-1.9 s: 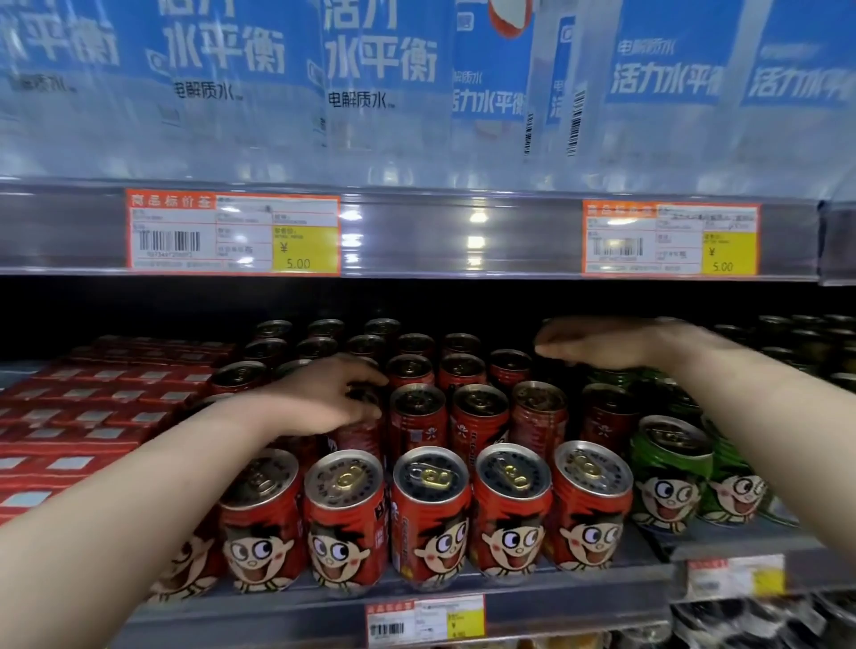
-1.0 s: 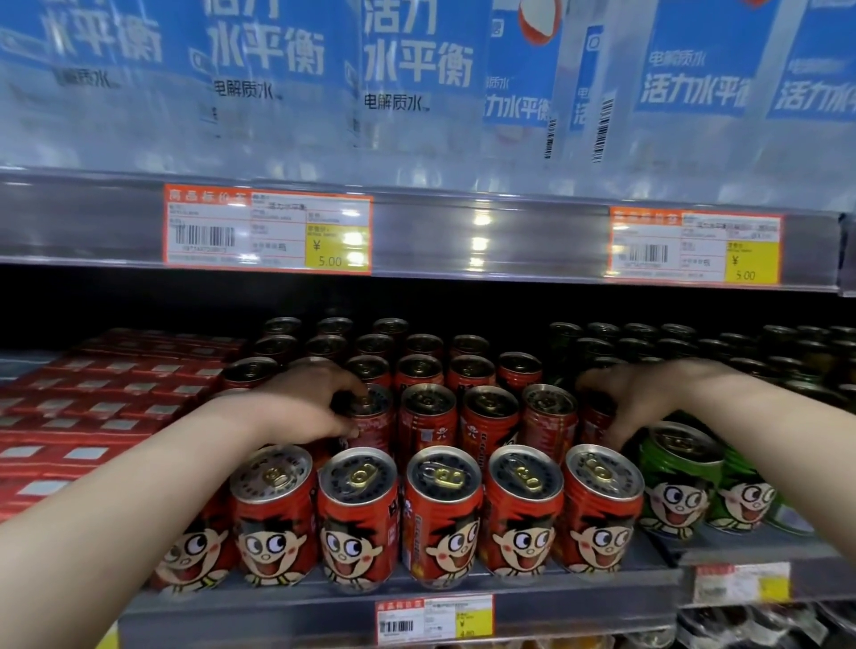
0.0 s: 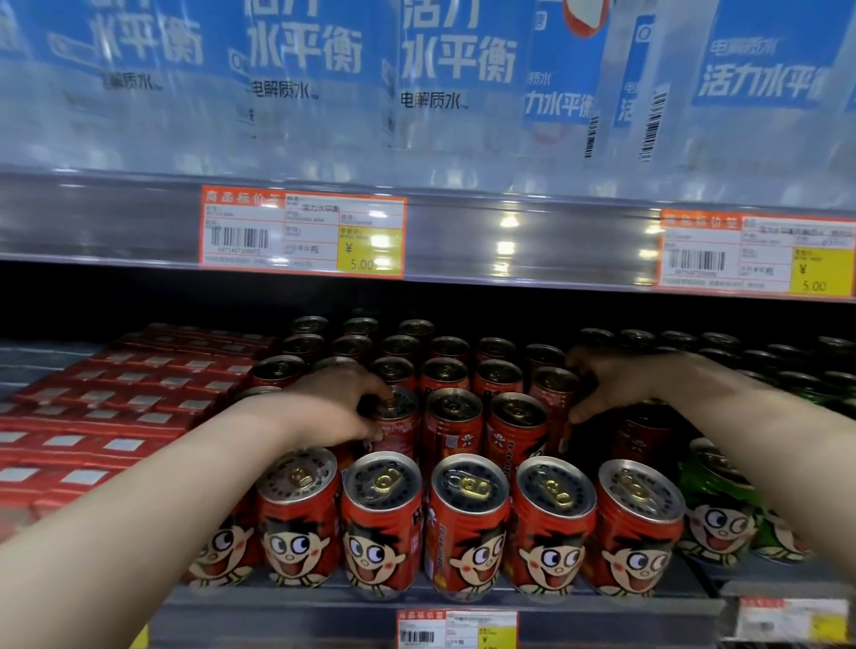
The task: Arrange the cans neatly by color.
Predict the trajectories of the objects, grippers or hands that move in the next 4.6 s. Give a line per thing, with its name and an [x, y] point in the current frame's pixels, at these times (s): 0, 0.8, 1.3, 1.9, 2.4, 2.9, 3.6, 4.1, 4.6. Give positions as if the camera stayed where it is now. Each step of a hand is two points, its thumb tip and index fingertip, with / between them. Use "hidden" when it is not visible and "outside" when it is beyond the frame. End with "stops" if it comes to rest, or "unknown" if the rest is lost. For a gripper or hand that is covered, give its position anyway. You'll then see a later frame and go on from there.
red cartoon-face can: [554, 405] [575, 433] [513, 427] hidden hidden [503, 425] [564, 425] hidden hidden
green cartoon-face can: hidden hidden hidden hidden hidden [479, 431] [563, 425] hidden hidden
left hand: [387, 426]/[400, 384] [371, 425]/[393, 379] [327, 356]/[329, 364] [269, 437]/[300, 380] [287, 441]/[315, 381] [324, 445]/[330, 367] [456, 438]/[459, 380] [368, 434]/[375, 430] [278, 523]/[305, 422]
right hand: [569, 420]/[561, 366] [580, 440]/[563, 389] [494, 422]/[484, 380] [372, 437]/[362, 380] [455, 449]/[421, 391] [503, 450]/[471, 388] [563, 454]/[533, 387] [448, 524]/[428, 430] [352, 547]/[333, 435]

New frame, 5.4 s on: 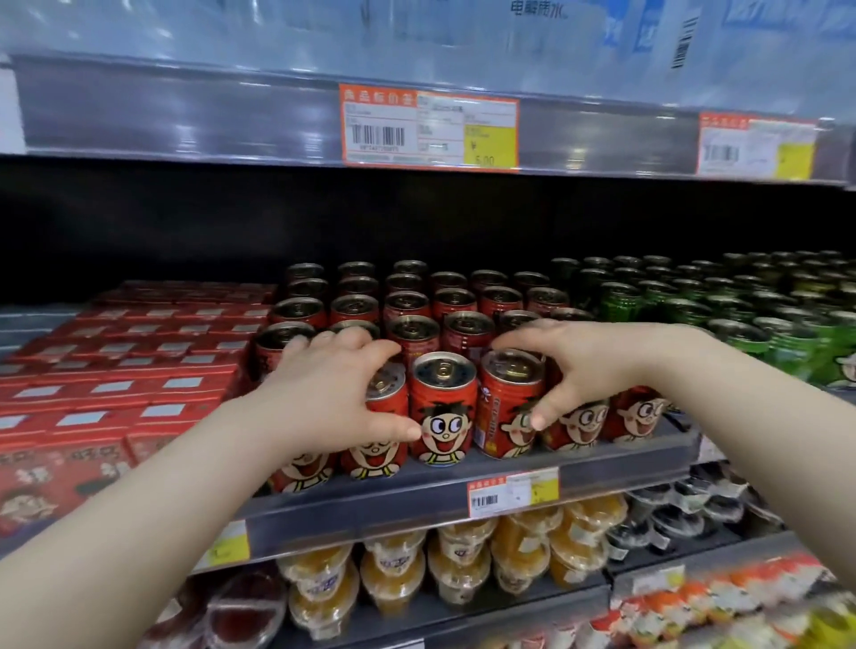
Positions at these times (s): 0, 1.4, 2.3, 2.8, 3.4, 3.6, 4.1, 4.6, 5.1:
green cartoon-face can: hidden hidden hidden [803, 358] [805, 361] [792, 365] [781, 367] stops
green cartoon-face can: hidden hidden [830, 347] [830, 347] [830, 347] [830, 347] [811, 341] [825, 354] [822, 360]
left hand: [426, 425]/[411, 330] [622, 347]/[581, 302] [740, 364]/[686, 300] [762, 357]/[731, 309] [815, 353]/[759, 294] [841, 356]/[781, 302] [834, 360]/[776, 311] [832, 360]/[775, 311] [846, 347]/[781, 302]
right hand: [526, 425]/[485, 331] [658, 388]/[623, 320] [783, 362]/[722, 304] [796, 362]/[737, 311] [838, 345]/[797, 305] [851, 353]/[798, 308] [814, 344]/[763, 305] [834, 347]/[765, 304] [823, 317]/[775, 310]

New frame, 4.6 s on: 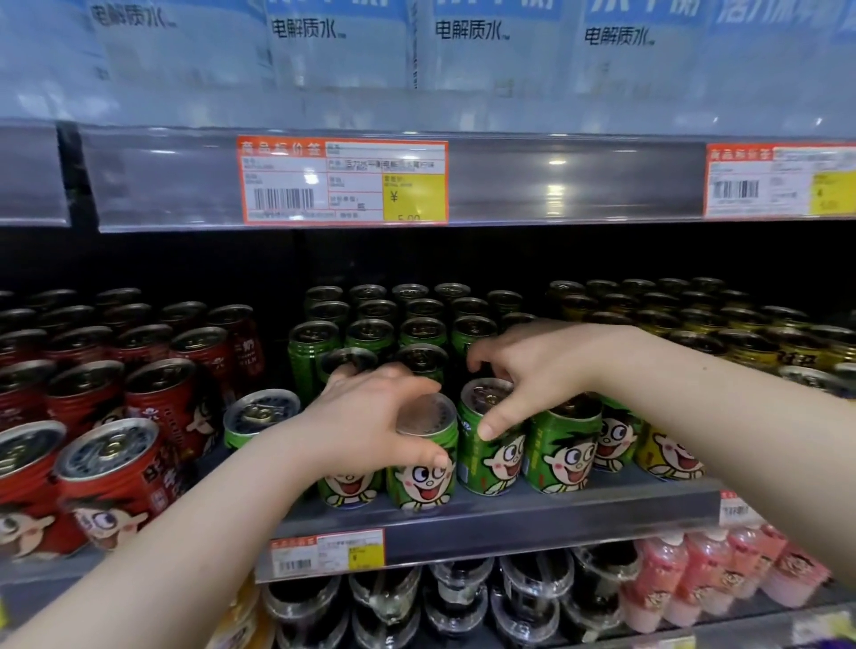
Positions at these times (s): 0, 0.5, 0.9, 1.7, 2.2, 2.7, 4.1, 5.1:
green cartoon-face can: [491, 438] [506, 447] stops
left hand: [456, 453]/[449, 372] [465, 438]/[450, 361] [376, 381]/[355, 348] [380, 375]/[368, 339] [375, 372]/[367, 341] [425, 371]/[430, 346] [408, 335]/[412, 321] [371, 447]/[345, 376]
right hand: [477, 432]/[459, 360] [454, 391]/[455, 371] [401, 377]/[408, 340] [493, 376]/[506, 347] [433, 373]/[431, 344] [532, 376]/[533, 339] [526, 344]/[524, 321] [528, 445]/[485, 374]

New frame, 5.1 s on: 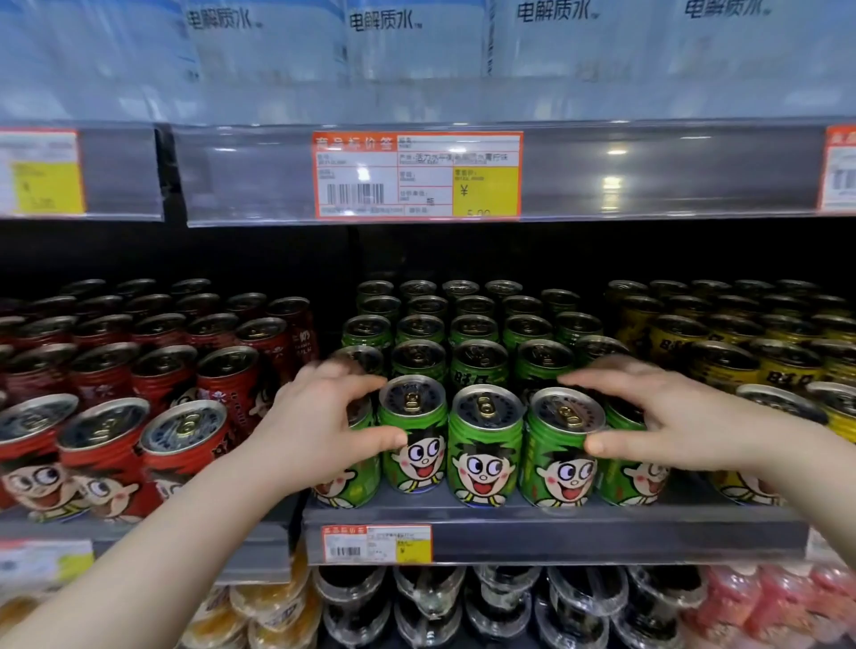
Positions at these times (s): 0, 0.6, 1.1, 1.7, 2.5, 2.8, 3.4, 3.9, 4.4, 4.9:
green cartoon-face can: [634, 458] [644, 454] [644, 454] [644, 454] [644, 454] [644, 454] [644, 454] [680, 453] [705, 469] [654, 450]
left hand: [422, 443]/[396, 371] [431, 441]/[428, 362] [402, 454]/[405, 356] [411, 377]/[393, 349] [380, 354]/[376, 336] [361, 460]/[379, 373] [435, 424]/[414, 335] [622, 464]/[608, 374] [587, 456]/[554, 352] [423, 462]/[420, 385]
right hand: [588, 454]/[540, 376] [480, 465]/[447, 391] [567, 403]/[539, 348] [594, 362]/[584, 336] [572, 364]/[556, 321] [442, 418]/[424, 357] [433, 424]/[416, 356] [653, 460]/[614, 382] [609, 454]/[569, 374] [471, 477]/[463, 395]

